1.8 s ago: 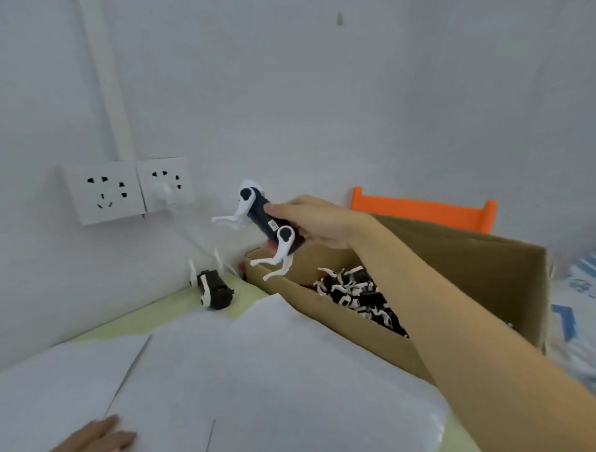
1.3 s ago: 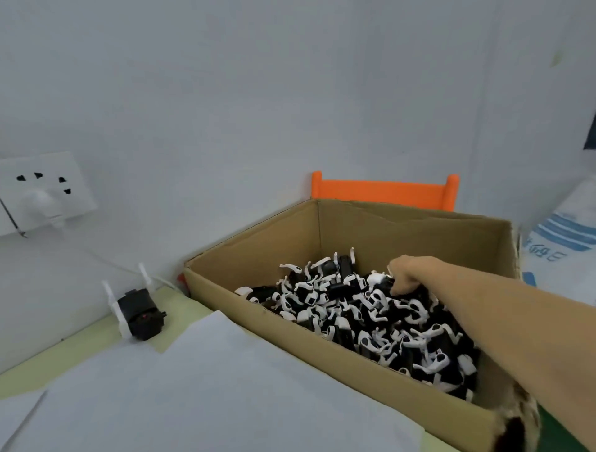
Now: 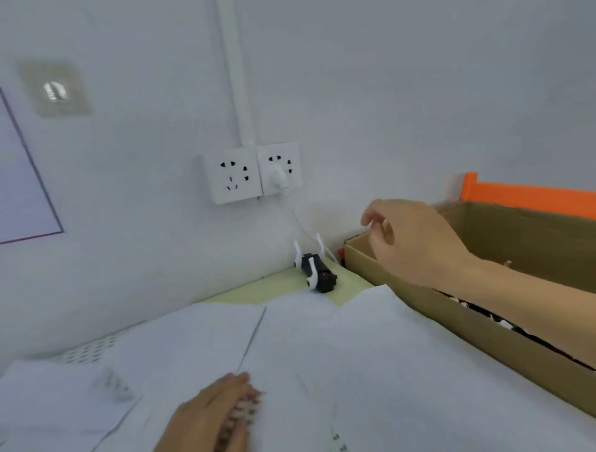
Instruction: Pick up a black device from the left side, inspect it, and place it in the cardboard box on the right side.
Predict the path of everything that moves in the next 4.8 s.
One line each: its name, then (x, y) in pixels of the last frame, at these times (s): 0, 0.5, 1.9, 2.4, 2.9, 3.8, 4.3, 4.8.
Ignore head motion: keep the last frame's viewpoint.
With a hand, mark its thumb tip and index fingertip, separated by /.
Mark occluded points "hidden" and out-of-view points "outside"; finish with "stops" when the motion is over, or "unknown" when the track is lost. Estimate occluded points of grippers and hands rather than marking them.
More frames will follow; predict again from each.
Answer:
black and white robot dog toy: hidden hidden hidden outside (43, 400) stops

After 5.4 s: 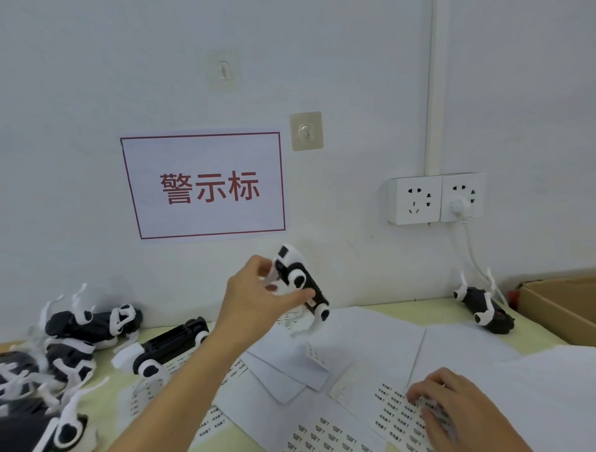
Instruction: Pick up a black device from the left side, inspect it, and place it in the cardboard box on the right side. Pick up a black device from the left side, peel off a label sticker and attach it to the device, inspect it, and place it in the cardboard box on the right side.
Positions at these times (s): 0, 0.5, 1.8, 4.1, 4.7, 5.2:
black and white robot dog toy: (302, 284) (331, 305) hidden hidden hidden hidden
left hand: (315, 290)/(284, 271) (316, 293)/(318, 311) unknown
right hand: (404, 396)/(388, 385) (454, 366)/(431, 361) unknown

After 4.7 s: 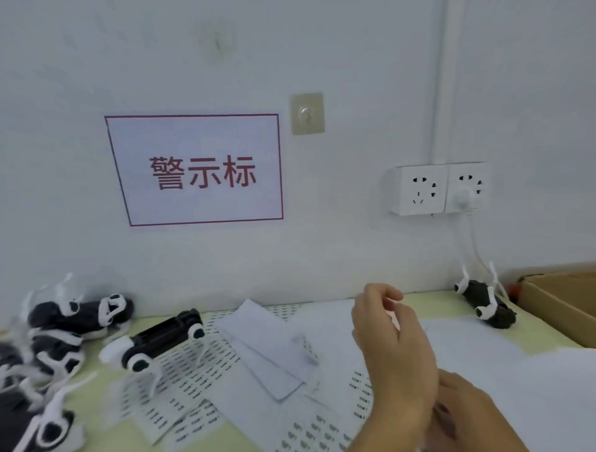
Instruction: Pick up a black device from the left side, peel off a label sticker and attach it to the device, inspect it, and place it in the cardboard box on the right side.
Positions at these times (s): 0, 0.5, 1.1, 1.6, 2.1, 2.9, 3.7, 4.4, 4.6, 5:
partly used label sticker sheet: (268, 338) (268, 338) (268, 338) (299, 318) (356, 292) (347, 314) (337, 302) (340, 330) stops
left hand: (393, 305)/(408, 297) (196, 317)/(181, 295) (279, 298)/(265, 300) (294, 314)/(287, 318) (314, 293)/(308, 291) (316, 311)/(310, 316) (316, 355)/(318, 349) (230, 279)/(230, 280) (211, 319)/(190, 294) (174, 331)/(176, 321)

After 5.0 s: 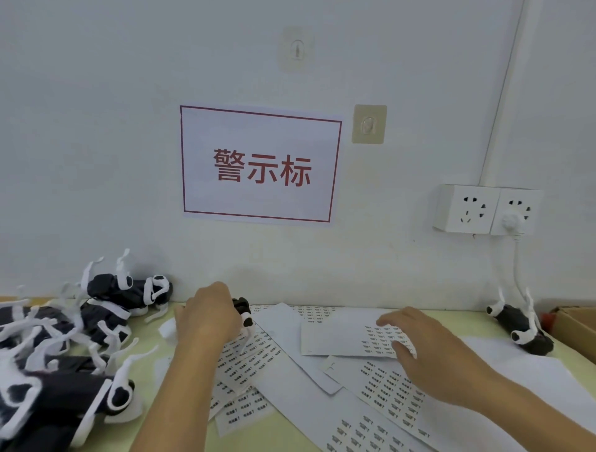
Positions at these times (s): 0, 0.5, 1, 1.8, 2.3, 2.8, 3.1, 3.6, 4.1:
black and white robot dog toy: (228, 315) (325, 338) (322, 345) stops
partly used label sticker sheet: (384, 390) (384, 390) (384, 390) (477, 395) (490, 372) (500, 383) stops
left hand: (223, 316)/(225, 308) (332, 352)/(339, 318) (405, 371)/(420, 310) (463, 399)/(450, 372) (437, 385)/(444, 380) (438, 390)/(447, 390) (453, 394)/(449, 392) (469, 388)/(475, 399) (455, 388)/(464, 401)
right hand: (390, 336)/(372, 317) (464, 400)/(450, 371) (441, 436)/(432, 380) (463, 398)/(462, 382) (482, 385)/(483, 377) (463, 401)/(466, 412) (466, 402)/(468, 413) (465, 401)/(469, 421) (463, 407)/(469, 429)

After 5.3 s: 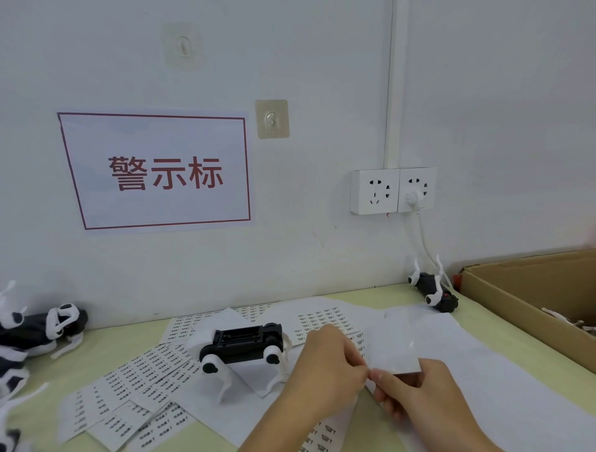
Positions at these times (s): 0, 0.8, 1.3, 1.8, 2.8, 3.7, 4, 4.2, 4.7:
left hand: (361, 361)/(369, 369) (361, 365)/(371, 374) (365, 361)/(373, 369) (362, 362)/(371, 368) (367, 368)/(372, 367) (366, 366)/(368, 369) (369, 363)/(371, 371) (369, 366)/(369, 373) (348, 346)/(347, 350)
right hand: (372, 375)/(377, 399) (371, 377)/(376, 401) (373, 375)/(380, 399) (374, 373)/(379, 398) (371, 375)/(374, 390) (374, 379)/(374, 394) (371, 376)/(374, 393) (371, 378)/(370, 387) (384, 359)/(407, 347)

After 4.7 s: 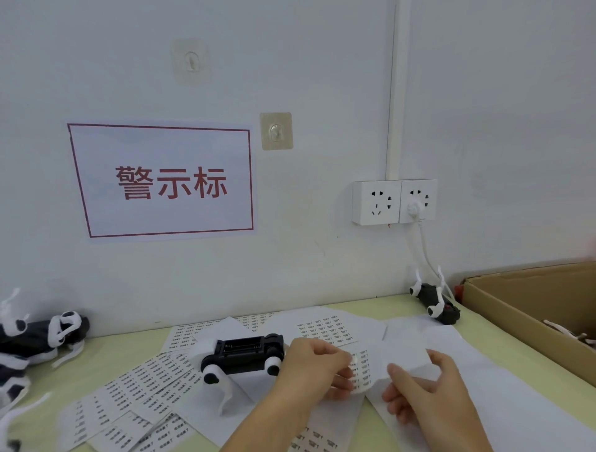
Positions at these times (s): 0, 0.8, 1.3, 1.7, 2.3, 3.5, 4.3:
black and white robot dog toy: (242, 355) (242, 355) (242, 355) (242, 355) (242, 355) (250, 341) (268, 293)
partly used label sticker sheet: (382, 362) (373, 388) stops
small white label sticker: hidden (367, 359) (375, 359) (374, 362) (378, 368) (367, 370) (293, 275)
left hand: (350, 358)/(349, 362) (362, 358)/(366, 369) (364, 357)/(373, 351) (367, 357)/(375, 367) (373, 366)/(379, 376) (270, 349)/(270, 321) (281, 297)/(288, 248)
right hand: (386, 371)/(410, 360) (375, 389)/(356, 361) (382, 382)/(369, 368) (384, 383)/(367, 372) (376, 373)/(373, 380) (372, 380)/(365, 389) (291, 264)/(293, 276)

